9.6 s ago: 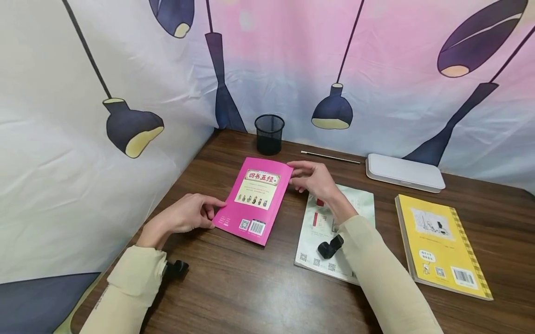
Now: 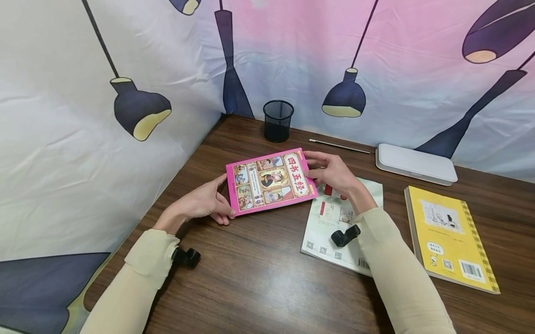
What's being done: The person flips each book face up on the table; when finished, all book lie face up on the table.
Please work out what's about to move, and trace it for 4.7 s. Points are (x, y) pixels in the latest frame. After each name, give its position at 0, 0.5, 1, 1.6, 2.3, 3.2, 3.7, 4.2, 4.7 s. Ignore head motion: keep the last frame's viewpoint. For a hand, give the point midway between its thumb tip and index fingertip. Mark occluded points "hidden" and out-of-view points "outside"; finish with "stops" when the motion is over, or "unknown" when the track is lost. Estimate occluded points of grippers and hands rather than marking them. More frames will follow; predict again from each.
pink book: (272, 181) (272, 184) (272, 187) (273, 189) (273, 190) (272, 191) (271, 192) (267, 195) (257, 195)
left hand: (224, 192) (222, 183) (221, 177) (222, 181) (224, 180) (222, 181) (219, 188) (214, 204) (209, 219)
right hand: (298, 162) (298, 165) (297, 168) (297, 169) (306, 176) (309, 191) (307, 188) (301, 182) (287, 173)

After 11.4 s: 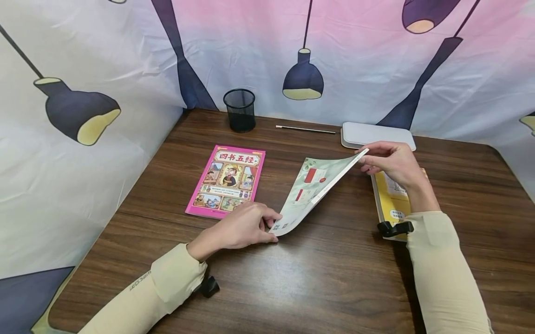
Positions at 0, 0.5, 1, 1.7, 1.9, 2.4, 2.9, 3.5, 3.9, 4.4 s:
white and pale green magazine: (318, 193) (320, 182) (320, 169) (319, 166) (317, 166) (316, 165) (314, 176) (313, 188) (313, 191) (314, 196)
left hand: (272, 231) (272, 224) (275, 202) (267, 189) (264, 187) (263, 183) (265, 192) (267, 210) (267, 216) (268, 221)
right hand: (353, 156) (358, 146) (362, 136) (362, 132) (361, 132) (359, 134) (351, 145) (340, 157) (338, 160) (338, 162)

